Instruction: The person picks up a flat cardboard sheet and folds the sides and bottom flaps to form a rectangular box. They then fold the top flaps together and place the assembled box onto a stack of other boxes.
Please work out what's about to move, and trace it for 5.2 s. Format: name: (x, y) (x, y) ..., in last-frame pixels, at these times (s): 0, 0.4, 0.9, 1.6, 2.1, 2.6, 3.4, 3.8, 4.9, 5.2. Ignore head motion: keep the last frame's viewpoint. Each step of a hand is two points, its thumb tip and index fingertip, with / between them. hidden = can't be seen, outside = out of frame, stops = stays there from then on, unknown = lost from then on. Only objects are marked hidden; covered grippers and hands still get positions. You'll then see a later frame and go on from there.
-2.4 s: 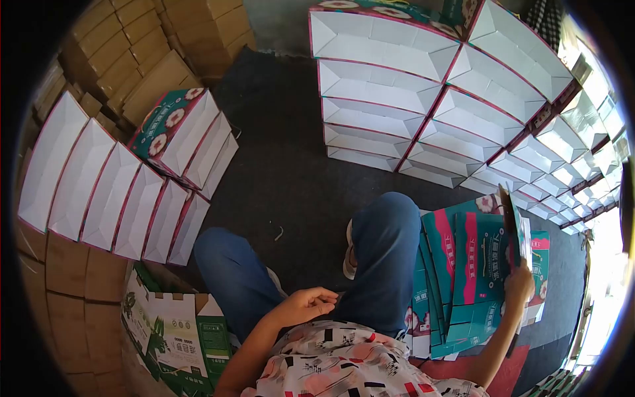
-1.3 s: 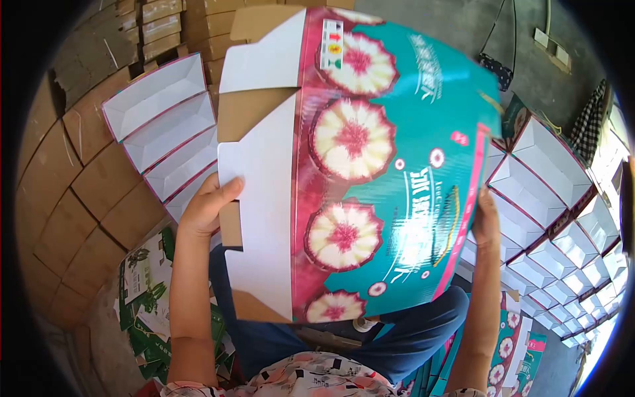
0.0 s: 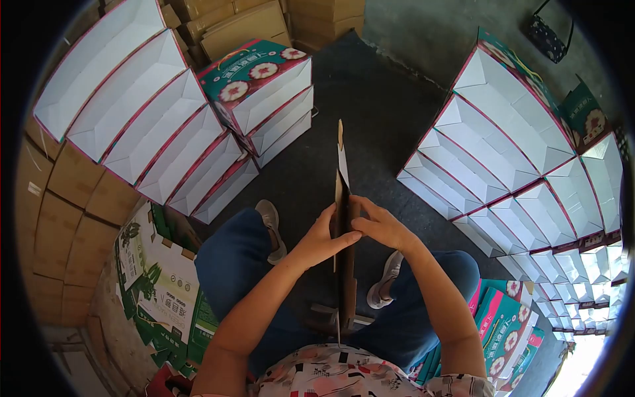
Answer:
teal and pink cardboard box: (343, 233) (365, 241) (364, 237) (380, 220) (379, 226) (382, 227) (380, 221) (375, 220) (373, 230) (372, 227)
left hand: (358, 234)/(339, 203) (347, 214)/(331, 194) (352, 215)/(348, 182) (352, 235)/(364, 194) (356, 238)/(368, 201) (359, 239)/(368, 209) (363, 271)/(362, 241) (360, 273)/(368, 256) (343, 252)/(331, 228) (360, 268)/(345, 235)
right hand: (355, 221)/(354, 200) (373, 232)/(379, 199) (377, 235)/(380, 206) (413, 199)/(415, 175) (407, 204)/(422, 185) (365, 306)/(373, 298) (392, 185)/(420, 157) (402, 161)/(415, 137) (401, 215)/(408, 200) (402, 251)/(401, 216)

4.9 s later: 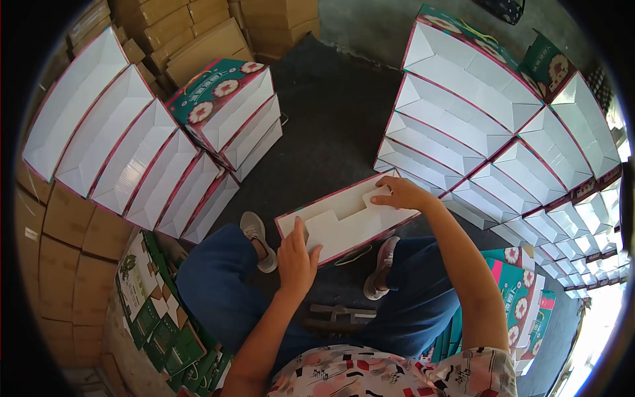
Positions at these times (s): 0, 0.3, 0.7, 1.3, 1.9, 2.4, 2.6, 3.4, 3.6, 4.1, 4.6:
teal and pink cardboard box: (347, 218) (347, 216) (350, 217) (344, 217) (344, 233) (331, 203) (333, 214) (338, 236) stops
left hand: (321, 245)/(305, 223) (341, 258)/(320, 228) (342, 257)/(324, 232) (331, 248)/(306, 222) (265, 228)/(283, 228) (242, 228)/(262, 224) (254, 233)/(269, 234) (272, 227)/(267, 231) (266, 220)/(266, 227) (269, 220)/(265, 222) (297, 227)/(285, 230)
right hand: (373, 199)/(379, 185) (382, 235)/(374, 201) (382, 243)/(374, 214) (383, 219)/(387, 196) (401, 175)/(394, 198) (409, 181)/(397, 189) (399, 203)/(392, 200) (385, 197)/(392, 202) (387, 194)/(392, 197) (385, 191)/(393, 198) (381, 193)/(385, 205)

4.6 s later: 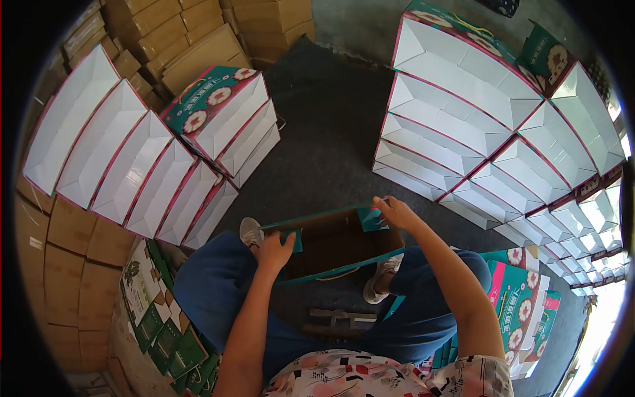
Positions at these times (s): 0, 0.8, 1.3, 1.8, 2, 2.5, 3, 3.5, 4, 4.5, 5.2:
right hand: (375, 197)/(381, 209) (412, 153)/(405, 159) (451, 137)/(444, 138) (452, 140)/(445, 140) (450, 139)/(444, 141) (457, 134)/(446, 144) (482, 138)/(455, 156) stops

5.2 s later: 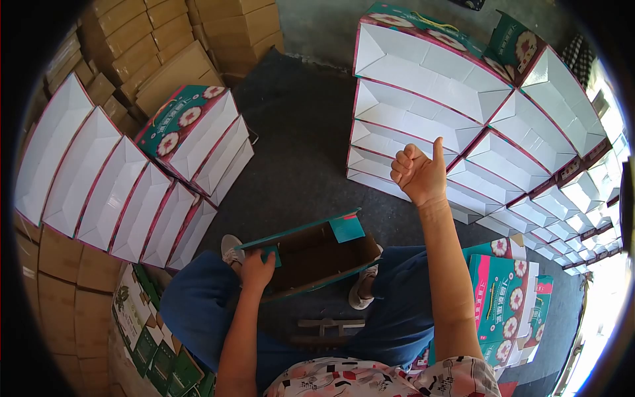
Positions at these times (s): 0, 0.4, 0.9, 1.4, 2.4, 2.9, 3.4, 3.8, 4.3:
right hand: (440, 137)/(414, 157) (437, 137)/(415, 158) (448, 139)/(415, 159) (448, 136)/(389, 130) stops

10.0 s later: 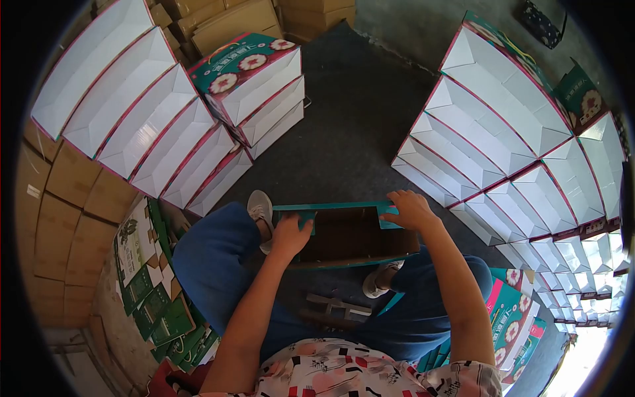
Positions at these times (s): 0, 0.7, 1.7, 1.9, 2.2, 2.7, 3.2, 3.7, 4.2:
left hand: (310, 223)/(299, 219) (284, 230)/(269, 218) (297, 230)/(285, 219) (298, 237)/(272, 209) (301, 240)/(275, 214) stops
right hand: (382, 217)/(391, 199) (374, 221)/(377, 205) (376, 233)/(375, 205) (375, 233)/(375, 205) (395, 214)/(404, 201) (393, 240)/(404, 231) (391, 240)/(405, 230) (386, 227)/(402, 236) (387, 222)/(403, 238)

